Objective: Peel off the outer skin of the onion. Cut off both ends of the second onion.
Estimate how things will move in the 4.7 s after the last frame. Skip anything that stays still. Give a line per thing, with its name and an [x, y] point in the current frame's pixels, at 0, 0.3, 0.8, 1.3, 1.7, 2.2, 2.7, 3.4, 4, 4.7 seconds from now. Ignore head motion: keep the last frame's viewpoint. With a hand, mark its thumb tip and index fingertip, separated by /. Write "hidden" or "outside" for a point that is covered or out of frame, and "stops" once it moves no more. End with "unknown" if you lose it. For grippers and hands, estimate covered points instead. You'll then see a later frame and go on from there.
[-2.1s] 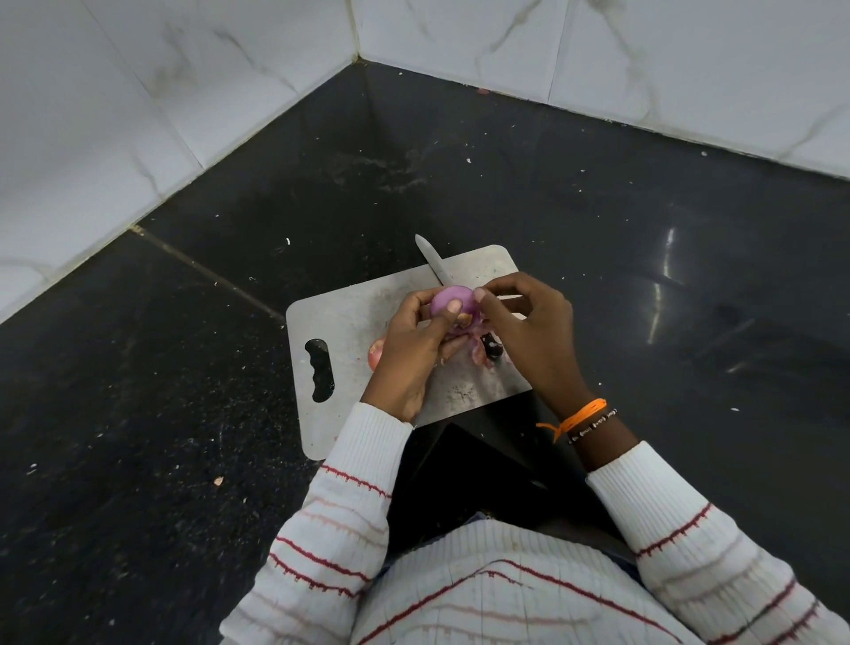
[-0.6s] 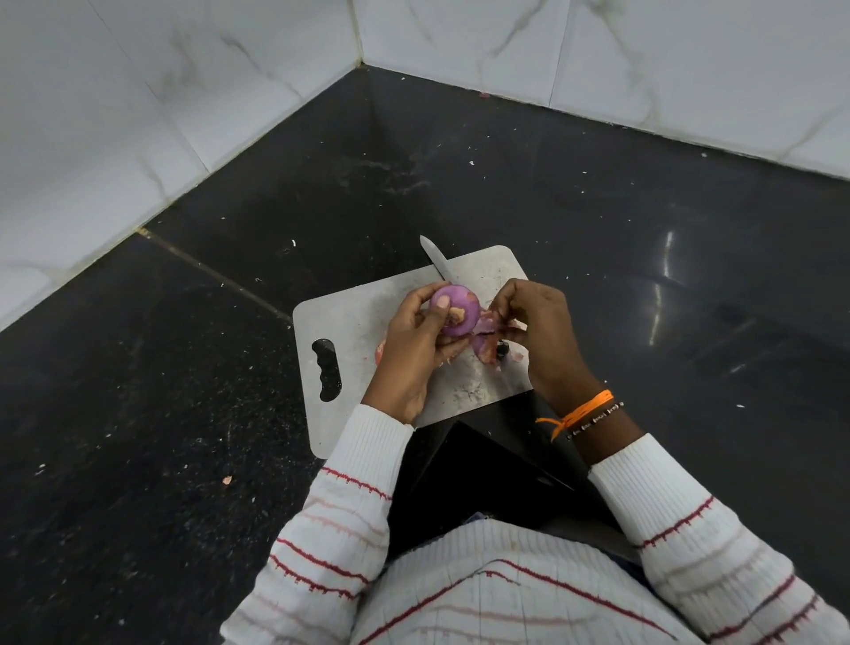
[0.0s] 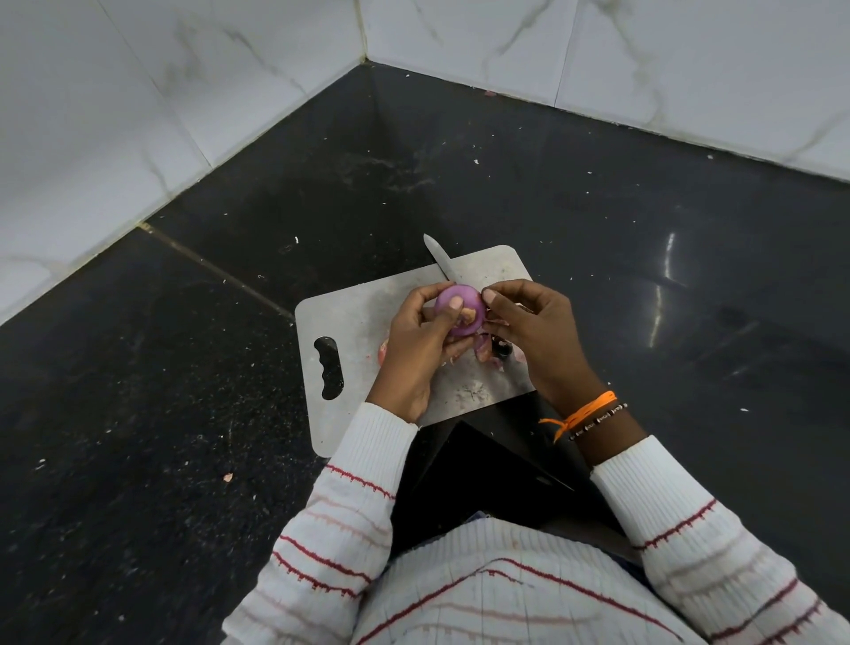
purple onion: [460, 309] [459, 308] [461, 311] [455, 305] [460, 311] [506, 266] stops
reddish-brown onion: [382, 351] [382, 351] [382, 351] hidden hidden hidden [405, 351] [402, 348] [399, 342] [413, 340]
black-handled knife: [450, 273] [450, 273] [450, 273] [450, 273] [450, 273] [450, 273] [450, 273] [455, 300] [416, 301] [476, 294]
left hand: [459, 298]/[458, 286] [464, 298]/[456, 284] [462, 300]/[458, 288] [436, 295]/[456, 290] [432, 284]/[455, 295] [438, 298]/[455, 294] [397, 328]/[402, 300] [416, 372]/[404, 325] [416, 353]/[393, 320] [428, 358]/[409, 317]
right hand: [485, 294]/[480, 294] [481, 294]/[481, 293] [496, 297]/[486, 294] [520, 307]/[496, 300] [462, 320]/[455, 280] [510, 265]/[515, 250] [518, 284]/[506, 269] [463, 331]/[476, 316] [442, 315]/[449, 324] [519, 324]/[506, 299]

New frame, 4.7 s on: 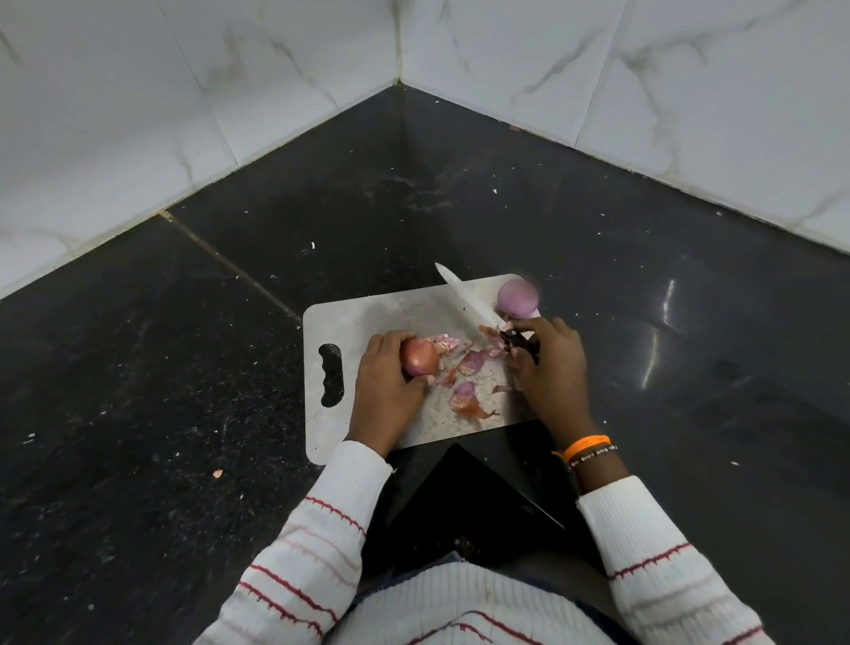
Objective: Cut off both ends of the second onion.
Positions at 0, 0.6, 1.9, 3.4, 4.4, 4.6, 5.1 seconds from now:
reddish-brown onion: [418, 356] [414, 351] [445, 328] [441, 331] [444, 332] stops
black-handled knife: [498, 323] [487, 342] [483, 321] [451, 288] [458, 267] [458, 268] [485, 261]
left hand: [432, 376]/[418, 334] [415, 369]/[408, 330] [450, 330]/[444, 300] [450, 342]/[437, 314] [449, 333]/[438, 299] [443, 318]/[450, 316] [453, 321]/[435, 316]
right hand: [524, 353]/[514, 327] [491, 359]/[497, 362] [484, 341]/[467, 367] [476, 357]/[479, 358] [466, 333]/[461, 329] [471, 330]/[462, 325] [487, 324]/[475, 313]

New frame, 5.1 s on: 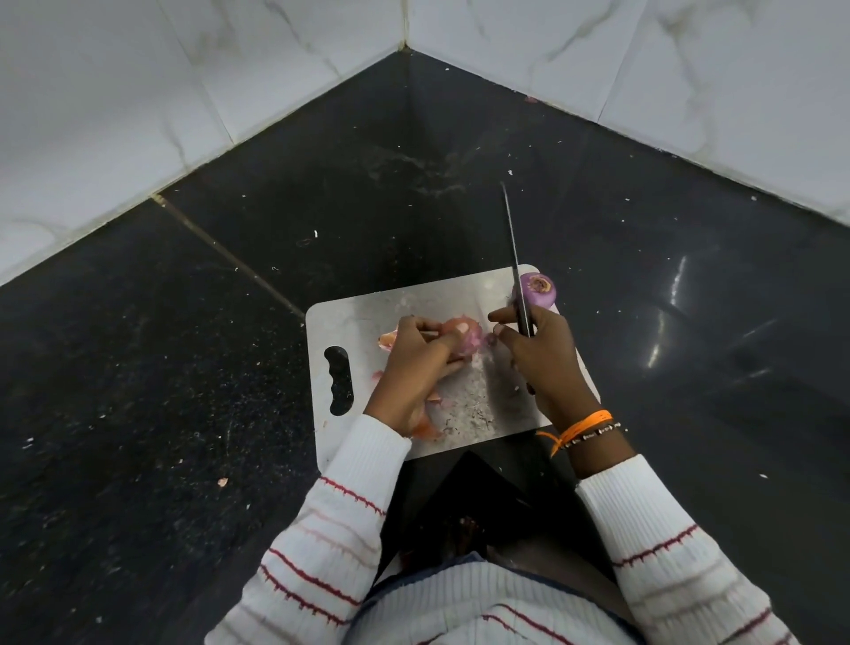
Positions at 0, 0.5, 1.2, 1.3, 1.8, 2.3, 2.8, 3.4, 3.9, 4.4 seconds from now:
reddish-brown onion: [462, 336] [458, 319] [449, 319] [450, 319] [449, 322] [444, 322] [460, 305] [469, 307] [472, 306] [465, 306]
black-handled knife: [519, 294] [498, 293] [482, 332] [481, 331] [475, 327] [484, 312] [497, 303] [512, 326] [501, 339] [509, 326]
left hand: [466, 324]/[446, 317] [463, 329]/[459, 294] [455, 320]/[446, 297] [456, 319]/[446, 298] [449, 325]/[444, 299] [451, 329]/[441, 302] [454, 297]/[458, 294] [470, 297]/[481, 293] [460, 289]/[490, 309] [444, 292]/[459, 296]
right hand: [501, 325]/[490, 315] [477, 312]/[467, 306] [487, 338]/[485, 374] [485, 339]/[483, 374] [477, 339]/[476, 364] [481, 318]/[484, 347] [499, 311]/[485, 333] [516, 329]/[501, 365] [492, 343]/[474, 370] [512, 351]/[510, 341]

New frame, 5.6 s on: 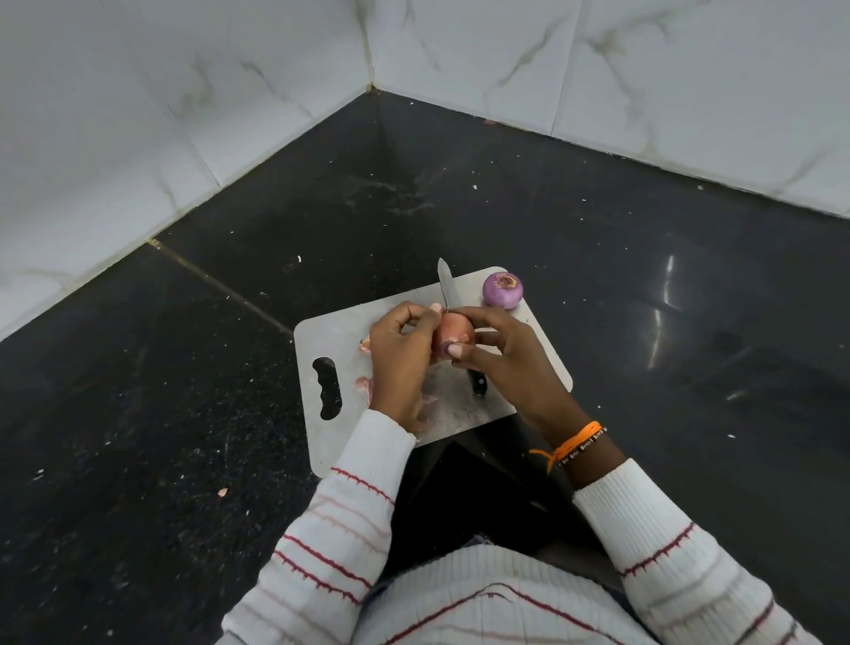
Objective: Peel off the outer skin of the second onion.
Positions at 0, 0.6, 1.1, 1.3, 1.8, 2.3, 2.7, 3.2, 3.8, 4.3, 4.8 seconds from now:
left hand: [434, 304]/[446, 319] [457, 319]/[457, 308] [457, 327]/[457, 317] [457, 326]/[455, 319] [453, 328]/[453, 324] [434, 312]/[455, 319] [448, 319]/[460, 313] [452, 318]/[457, 312] [448, 316]/[444, 311] [436, 310]/[450, 312] [451, 317]/[448, 306]
right hand: [444, 345]/[446, 312] [486, 315]/[481, 307] [481, 325]/[477, 312] [478, 326]/[476, 314] [467, 333]/[469, 333] [497, 309]/[490, 321] [471, 316]/[472, 314] [480, 321]/[467, 302] [488, 325]/[478, 312] [488, 320]/[485, 318] [470, 309]/[470, 302]

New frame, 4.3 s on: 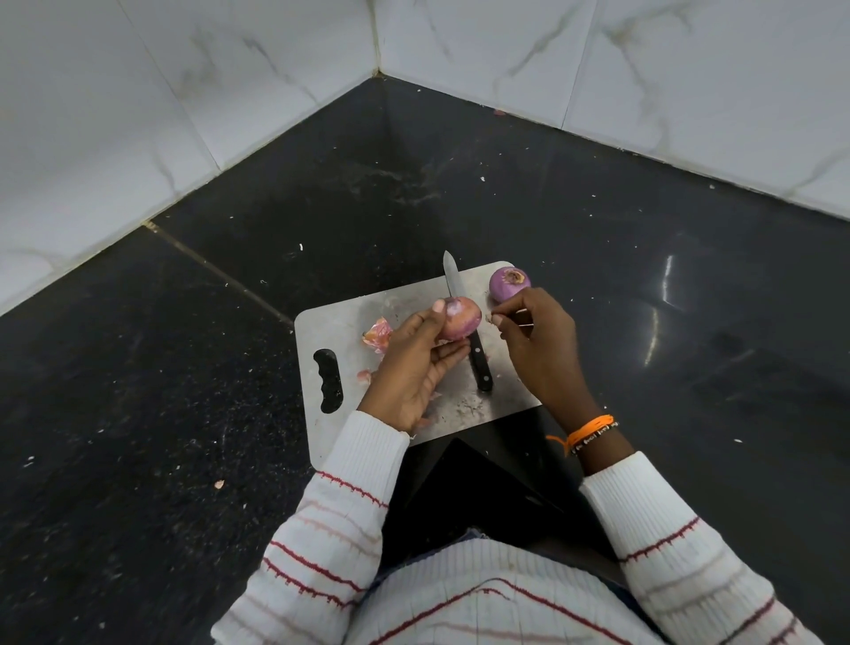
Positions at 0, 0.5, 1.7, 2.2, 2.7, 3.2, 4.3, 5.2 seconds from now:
reddish-brown onion: [458, 319] [461, 321] [472, 325] [466, 323] [472, 327] [470, 329] [470, 339] [465, 342]
left hand: [444, 304]/[457, 307] [458, 312]/[455, 300] [468, 318]/[464, 309] [466, 322]/[460, 301] [472, 328]/[463, 307] [475, 332]/[460, 311] [445, 316]/[463, 326] [472, 337]/[464, 308]
right hand: [495, 316]/[493, 314] [478, 304]/[479, 297] [496, 308]/[495, 307] [493, 315]/[487, 307] [492, 324]/[491, 311] [485, 322]/[487, 315] [475, 338]/[469, 315] [454, 371]/[460, 316]

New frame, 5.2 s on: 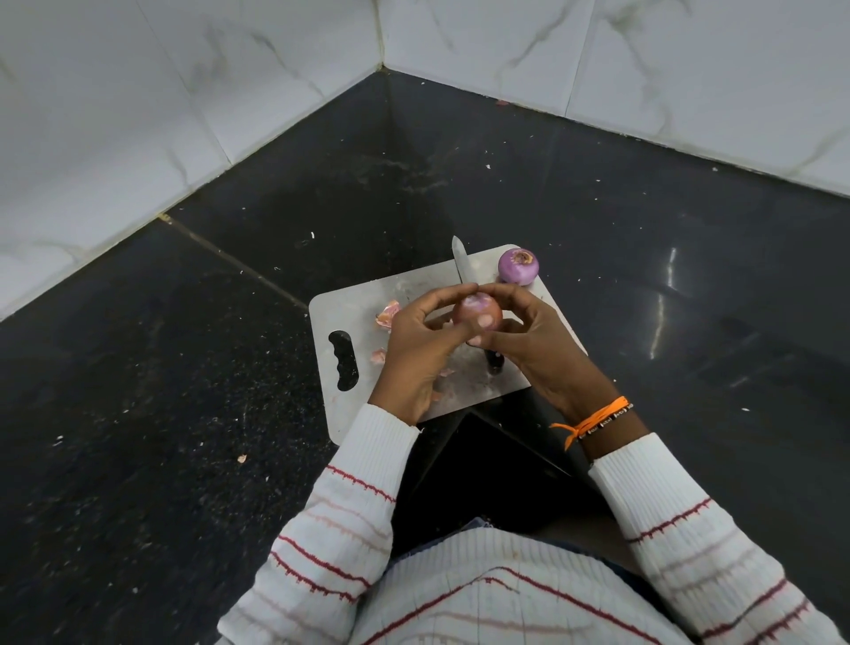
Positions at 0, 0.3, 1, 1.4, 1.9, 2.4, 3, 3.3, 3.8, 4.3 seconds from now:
reddish-brown onion: [478, 315] [482, 320] [488, 310] [491, 313] [502, 301] [495, 305] [512, 305] [503, 310] [494, 322] [482, 325]
left hand: [485, 309]/[476, 283] [475, 306]/[476, 293] [489, 304]/[485, 281] [481, 294]/[486, 281] [458, 292]/[471, 289] [515, 323]/[504, 278] [452, 290]/[468, 281] [479, 299]/[480, 280] [484, 307]/[484, 298] [470, 308]/[469, 304]
right hand: [468, 344]/[472, 291] [474, 349]/[472, 298] [499, 300]/[478, 293] [511, 302]/[481, 299] [519, 297]/[493, 285] [514, 295]/[485, 281] [506, 339]/[505, 273] [495, 345]/[492, 282] [491, 358]/[483, 295] [481, 359]/[469, 299]

